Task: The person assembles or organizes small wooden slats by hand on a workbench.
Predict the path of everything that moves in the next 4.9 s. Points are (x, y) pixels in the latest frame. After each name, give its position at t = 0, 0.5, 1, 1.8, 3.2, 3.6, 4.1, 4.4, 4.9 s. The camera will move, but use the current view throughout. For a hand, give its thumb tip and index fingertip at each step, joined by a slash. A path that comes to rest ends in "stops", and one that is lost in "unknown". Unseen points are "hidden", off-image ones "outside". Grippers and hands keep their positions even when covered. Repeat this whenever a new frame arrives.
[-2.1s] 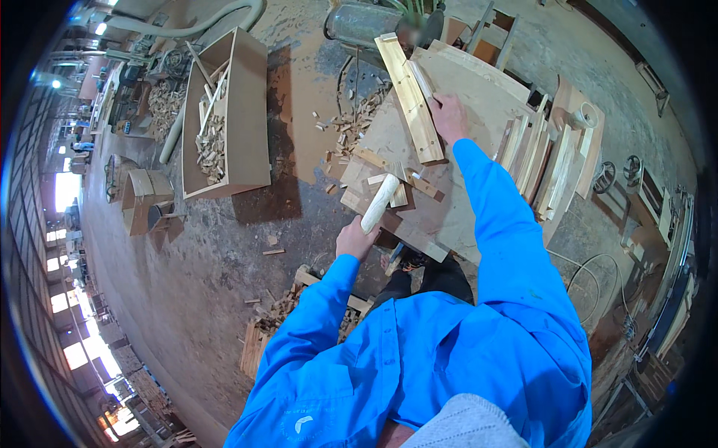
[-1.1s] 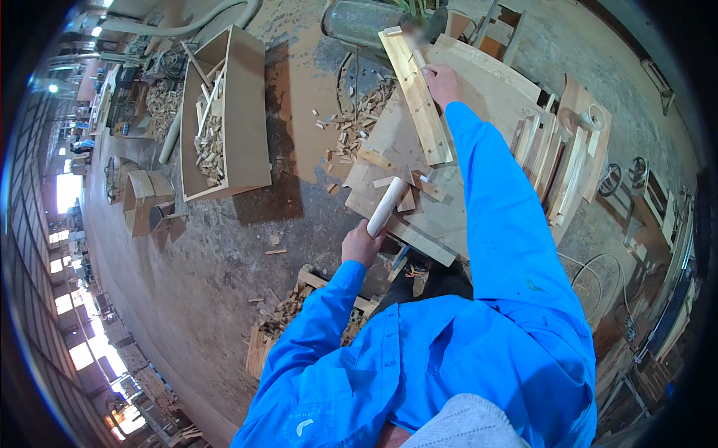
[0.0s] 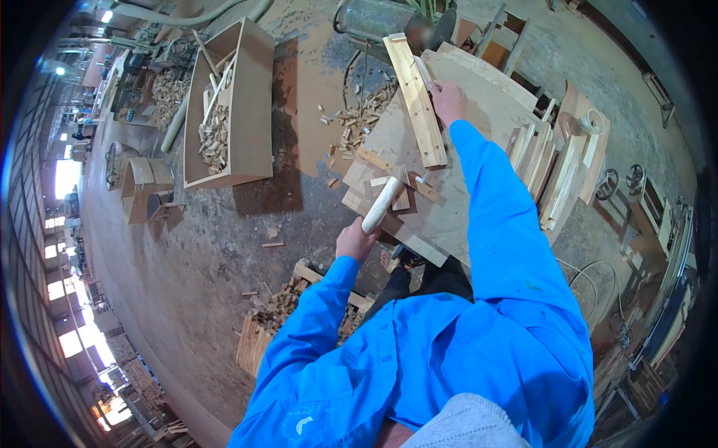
pale round wooden handle: (381, 205) (382, 209) (390, 197) (387, 197) (373, 230) (374, 220) (370, 225) stops
short wooden slat: (424, 73) (418, 59) (423, 50) (435, 53) hidden hidden hidden hidden hidden
short wooden slat: hidden hidden hidden hidden hidden hidden (502, 190) (491, 185) (462, 144)
left hand: (381, 228)/(366, 227) (378, 231)/(366, 230) (385, 220)/(373, 219) (386, 219)/(372, 218) (373, 246)/(363, 241) (370, 247)/(361, 242) (367, 247)/(353, 244) stops
right hand: (429, 84)/(433, 83) (423, 67)/(426, 71) (428, 59)/(430, 61) (428, 60)/(436, 66) (267, 152)/(270, 123) (420, 221)/(431, 202) (464, 229)/(482, 213) (450, 221)/(467, 205) (454, 172)/(467, 153)

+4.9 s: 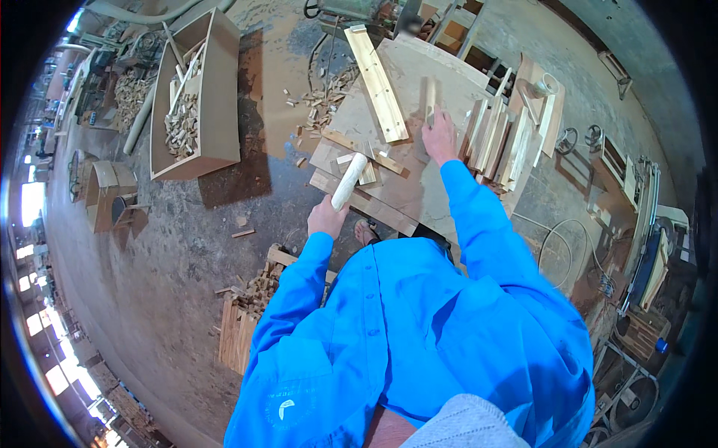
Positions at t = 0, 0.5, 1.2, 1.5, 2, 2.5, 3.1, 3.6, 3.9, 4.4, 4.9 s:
pale round wooden handle: (349, 181) (350, 182) (356, 168) (359, 162) (372, 135) (363, 144) (355, 170) (360, 163) (365, 147) (367, 140) (356, 162)
short wooden slat: (431, 99) (386, 66) (386, 56) (391, 47) (405, 30) (409, 43) (388, 47) (392, 41) (398, 31) (409, 33) (390, 49)
right hand: (426, 123)/(436, 106) (390, 85)/(394, 79) (390, 76)/(393, 68) (397, 65)/(400, 58) (408, 46)/(408, 41) (417, 56)/(421, 52) (395, 61)/(396, 60) (398, 52)/(398, 52) (403, 42)/(401, 42) (416, 37)/(417, 37) (398, 59)/(400, 58)

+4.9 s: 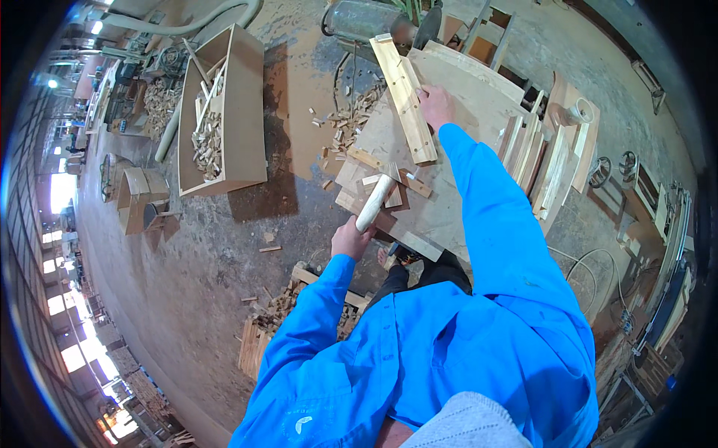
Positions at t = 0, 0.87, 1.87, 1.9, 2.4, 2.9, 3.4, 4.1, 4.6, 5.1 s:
pale round wooden handle: (375, 203) (379, 202) (387, 185) (390, 184) (387, 193) (380, 200) (385, 198) (388, 212) (391, 204) (388, 203)
short wooden slat: (412, 76) (410, 56) hidden hidden hidden hidden hidden hidden hidden hidden
short pale wooden slat: hidden hidden hidden hidden hidden hidden hidden (515, 145) (508, 111) (428, 83)
left hand: (375, 226)/(361, 225) (379, 222)/(366, 224) (389, 207)/(376, 205) (389, 206)/(375, 205) (381, 222)/(370, 216) (378, 222)/(364, 223) (378, 221)/(365, 220) (389, 224)/(378, 222) (388, 225)/(376, 223) (385, 225)/(372, 225)
right hand: (420, 89)/(423, 86) (416, 66)/(417, 66) (483, 92)/(480, 87) (492, 96)/(488, 91) (356, 129)/(367, 103) (482, 175)/(502, 157) (504, 170)/(518, 155) (501, 164)/(525, 150) (498, 144)/(502, 145) (435, 110)/(444, 105)

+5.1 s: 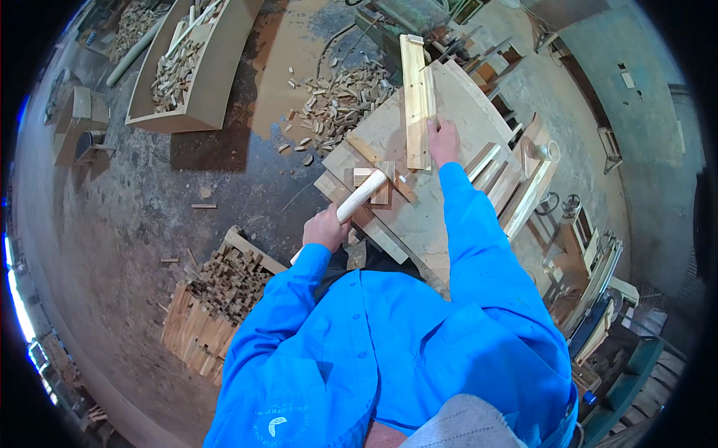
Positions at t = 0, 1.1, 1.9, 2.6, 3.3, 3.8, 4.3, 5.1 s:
pale round wooden handle: (357, 198) (354, 186) (347, 189) (349, 191) (353, 184) (349, 189) (349, 195) (351, 188)
short pale wooden slat: (430, 93) (427, 81) (427, 88) (429, 72) (439, 82) (430, 83) (424, 66) (430, 65)
right hand: (427, 121)/(436, 118) (424, 103)/(432, 101) (430, 115)/(434, 109) (428, 89)/(428, 88) (444, 88)/(443, 89) (432, 101)/(433, 97) (426, 80)/(426, 78) (432, 72)/(431, 71)

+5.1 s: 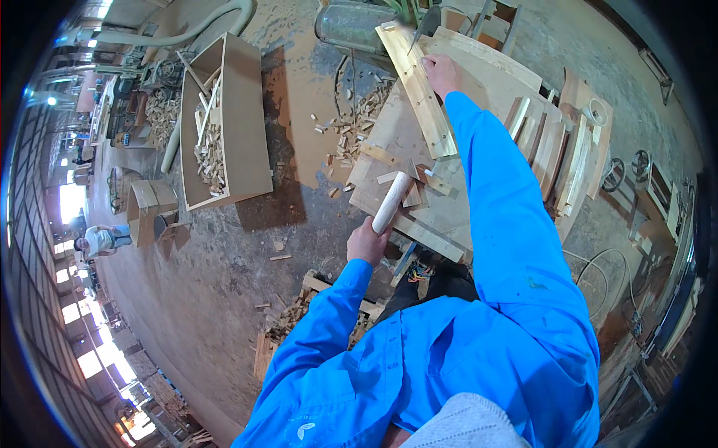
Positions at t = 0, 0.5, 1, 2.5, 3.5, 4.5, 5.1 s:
pale round wooden handle: (390, 203) (397, 193) (387, 212) (373, 236) (365, 241) (362, 256) (362, 256)
left hand: (389, 226)/(376, 226) (391, 222)/(379, 217) (393, 227)/(382, 221) (381, 249)/(371, 242) (372, 249)/(357, 245) (169, 236)/(152, 241) (328, 299)/(319, 296)
right hand: (422, 58)/(422, 57) (428, 70)/(431, 67) (419, 74)/(420, 62) (431, 234)/(437, 210) (424, 245)/(427, 220) (423, 241)/(426, 219) (431, 237)/(437, 213)

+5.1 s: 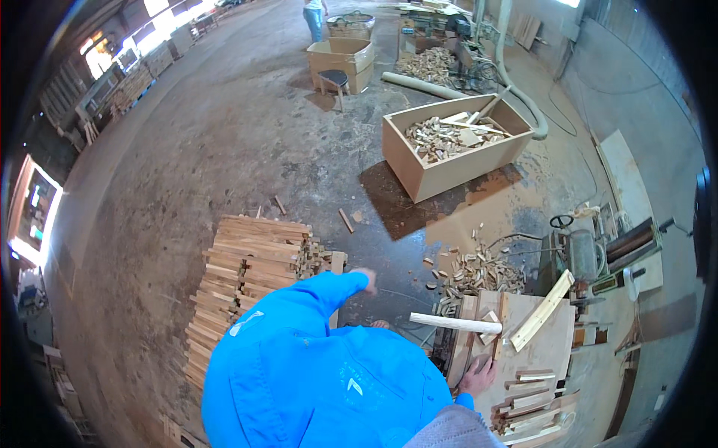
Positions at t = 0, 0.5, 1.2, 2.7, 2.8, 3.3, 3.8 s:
left hand: (374, 295)/(367, 284) (350, 320)/(344, 312) (359, 310)/(352, 303) (368, 312)/(362, 302) (366, 310)/(362, 300) (363, 311)/(359, 301) (374, 310)/(368, 302)

